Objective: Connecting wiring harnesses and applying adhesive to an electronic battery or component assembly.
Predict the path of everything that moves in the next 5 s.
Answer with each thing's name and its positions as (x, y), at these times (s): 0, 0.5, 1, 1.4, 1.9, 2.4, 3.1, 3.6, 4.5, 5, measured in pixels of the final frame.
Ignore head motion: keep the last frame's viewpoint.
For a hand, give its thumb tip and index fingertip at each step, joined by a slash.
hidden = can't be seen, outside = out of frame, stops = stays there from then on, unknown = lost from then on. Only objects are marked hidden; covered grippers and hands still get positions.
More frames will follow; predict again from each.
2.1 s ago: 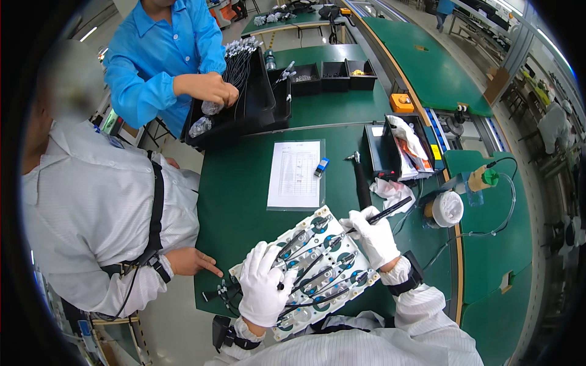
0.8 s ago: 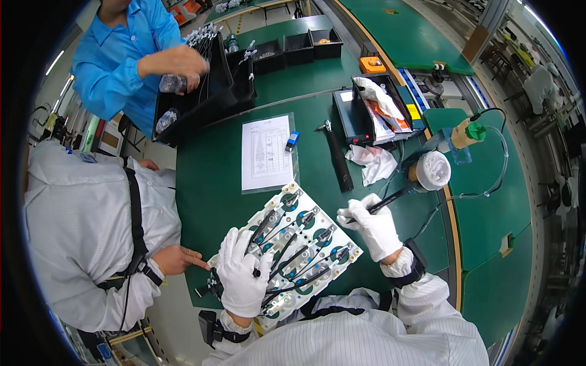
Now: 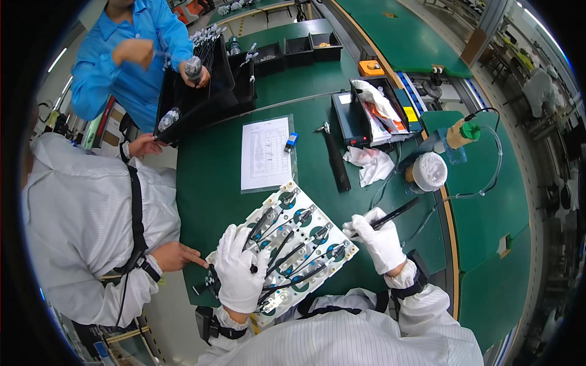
black marker pen: (388, 218) (394, 200) (318, 207) (302, 216) (313, 209) (315, 234) (327, 158) (320, 157) stops
black marker cap: (254, 269) (249, 255) (265, 245) (264, 244) (285, 241) (285, 244) (318, 153) (317, 140) stops
bunch of thick black cables: (273, 261) (214, 285) (214, 285) (214, 285) (214, 285) (214, 285) (229, 285) (238, 292) (250, 211) (221, 220)
black branched wiring harness: (211, 283) (211, 283) (211, 283) (211, 283) (211, 283) (211, 283) (211, 283) (211, 283) (203, 290) (198, 295)
left hand: (263, 256)/(251, 260) (270, 243)/(253, 253) (294, 247)/(270, 216) (299, 247)/(268, 206) (305, 241)/(285, 210) (299, 241)/(278, 218) (237, 292)/(202, 255) (240, 298)/(226, 282) (224, 229)/(219, 209) (231, 267)/(226, 257)
right hand: (354, 220)/(360, 226) (353, 193)/(348, 209) (273, 218)/(282, 228) (280, 197)/(287, 219) (265, 235)/(266, 237) (287, 232)/(306, 234) (333, 165)/(327, 158) (357, 184)/(351, 177) (329, 248)/(328, 240) (293, 248)/(273, 234)

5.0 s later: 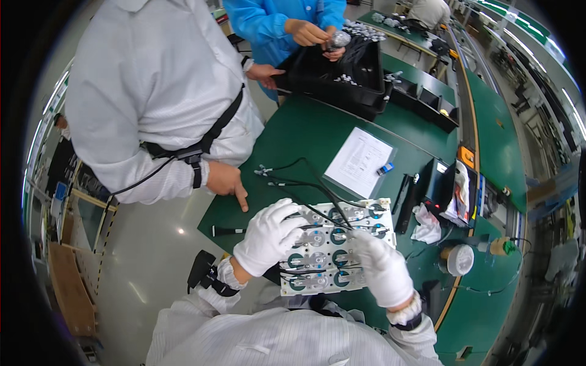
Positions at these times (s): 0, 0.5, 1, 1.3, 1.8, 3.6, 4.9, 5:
bunch of thick black cables: (323, 190) (335, 211) (330, 192) (332, 202) (330, 191) (334, 195) stops
black branched wiring harness: (242, 231) hidden hidden hidden hidden (291, 229) (293, 214) (294, 220)
left hand: (300, 231)/(302, 220) (334, 233)/(334, 205) (327, 180)/(317, 173) (309, 198)/(325, 184) (321, 176)/(320, 173) (300, 228)/(296, 221) (296, 213)/(299, 205) (298, 212)/(302, 201)
right hand: (366, 250)/(364, 230) (343, 232)/(352, 208) (350, 235)/(359, 205) (344, 233)/(356, 210) (354, 235)/(356, 213) (301, 224)/(305, 221) (312, 215)/(314, 203) (318, 212)/(319, 196)

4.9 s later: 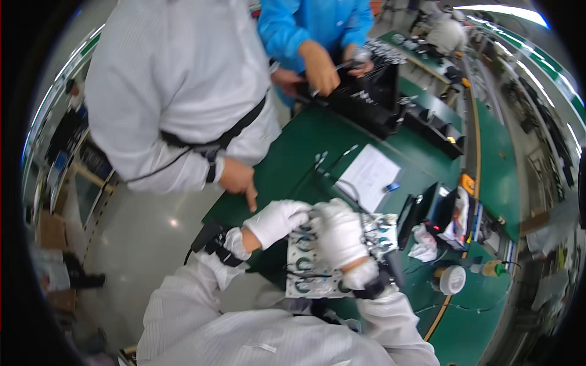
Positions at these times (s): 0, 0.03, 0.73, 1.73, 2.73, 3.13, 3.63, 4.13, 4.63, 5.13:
black branched wiring harness: (298, 218) (297, 223) (258, 234) (256, 230) (249, 238) (257, 234) stops
black branched wiring harness: (277, 269) (277, 269) (277, 269) (277, 269) (277, 269) (285, 276) (300, 274) (296, 273) (293, 279) (268, 277)
left hand: (302, 218)/(304, 210) (304, 217)/(308, 207) (289, 228)/(303, 221) (300, 248)/(295, 236) (306, 246)/(318, 220) (293, 269)/(293, 261) (297, 273)/(295, 263) (301, 266)/(301, 258) (304, 263)/(300, 258) (303, 300)/(293, 278)
right hand: (317, 220)/(321, 209) (324, 218)/(328, 203) (333, 259)/(331, 250) (306, 250)/(315, 234) (315, 280)/(318, 272) (316, 268)/(322, 265) (315, 276)/(318, 275) (311, 272)/(313, 274) (315, 270)/(321, 269) (303, 305)/(310, 287)

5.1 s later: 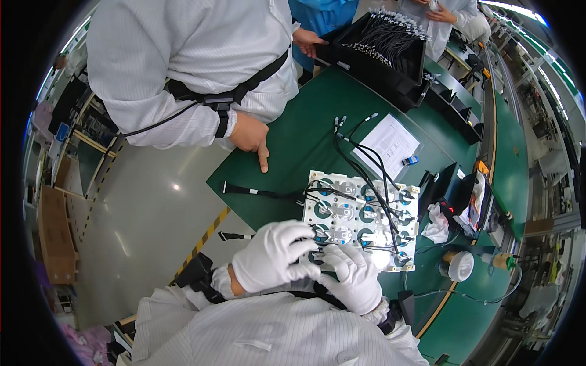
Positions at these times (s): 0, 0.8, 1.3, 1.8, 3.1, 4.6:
green-capped adhesive dispenser syringe: (499, 261) (499, 261) (499, 261) (499, 261) (412, 261) (352, 240)
black branched wiring harness: (281, 243) (288, 243) (294, 253) (292, 248) stops
left hand: (317, 273)/(309, 246) (309, 267)/(306, 260) (307, 169)/(335, 151) (332, 175)/(334, 154) (323, 209)/(322, 201) (323, 209)/(322, 201)
right hand: (315, 277)/(326, 258) (310, 268)/(321, 262) (304, 251)/(315, 246) (469, 265)/(474, 259) (370, 255)/(391, 257) (334, 242)/(336, 231)

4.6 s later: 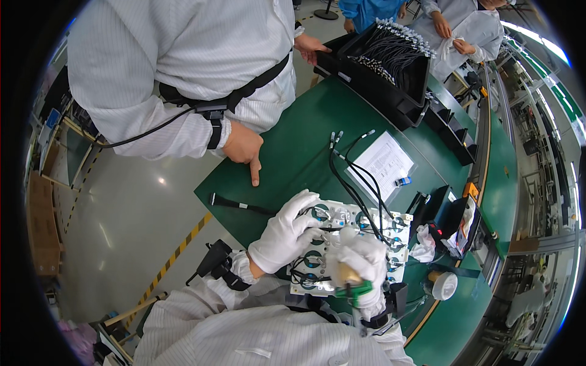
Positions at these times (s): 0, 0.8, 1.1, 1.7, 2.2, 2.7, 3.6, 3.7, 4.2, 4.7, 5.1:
green-capped adhesive dispenser syringe: (347, 272) (337, 291) (337, 291) (368, 295) (336, 312) (333, 309) (370, 297) (368, 295) (364, 294) (413, 289) (381, 217)
left hand: (315, 231)/(315, 224) (318, 219)/(318, 214) (318, 218)/(317, 212) (313, 216)/(312, 213) (322, 214)/(322, 209) (323, 214)/(321, 210) (320, 214)/(319, 210) (319, 215)/(318, 211) (315, 215)/(316, 211) (314, 219)/(314, 214) (314, 227)/(312, 227)
right hand: (327, 267)/(330, 259) (313, 284)/(327, 284) (314, 284)/(326, 284) (334, 294)/(362, 285) (307, 310)/(321, 307) (307, 306)/(318, 305) (361, 298)/(369, 280) (361, 295)/(367, 279) (345, 293)/(361, 279) (420, 288)/(419, 269) (376, 207)/(380, 199)

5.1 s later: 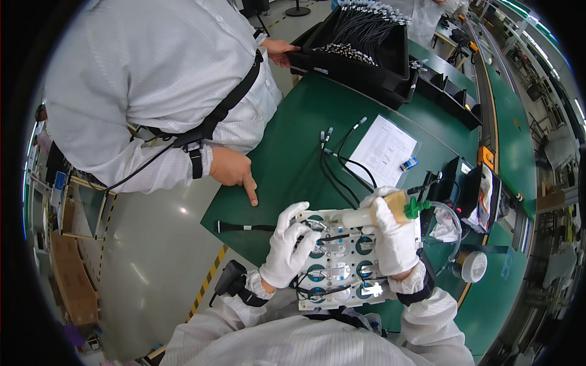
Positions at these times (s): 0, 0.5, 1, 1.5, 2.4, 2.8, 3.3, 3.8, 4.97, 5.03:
green-capped adhesive dispenser syringe: (384, 211) (376, 215) (374, 215) (390, 211) (376, 233) (386, 238) (368, 252) (371, 251) (332, 246) (332, 245)
black branched wiring harness: (291, 287) (291, 287) (291, 287) (291, 287) (266, 272) (267, 271) (265, 271) (266, 273) (261, 276) (260, 276)
left hand: (313, 236)/(312, 237) (309, 236)/(306, 240) (308, 236)/(305, 240) (302, 242)/(297, 226) (321, 300)/(305, 289) (320, 294)/(304, 286) (313, 292)/(301, 289) (312, 291)/(305, 288) stops
right hand: (371, 204)/(376, 193) (357, 216)/(366, 201) (356, 215)/(366, 201) (371, 205)/(379, 191) (354, 233)/(361, 222) (364, 236)/(372, 222) (344, 253)/(352, 243) (348, 253)/(354, 246) (305, 249)/(310, 248) (306, 248)/(311, 246)

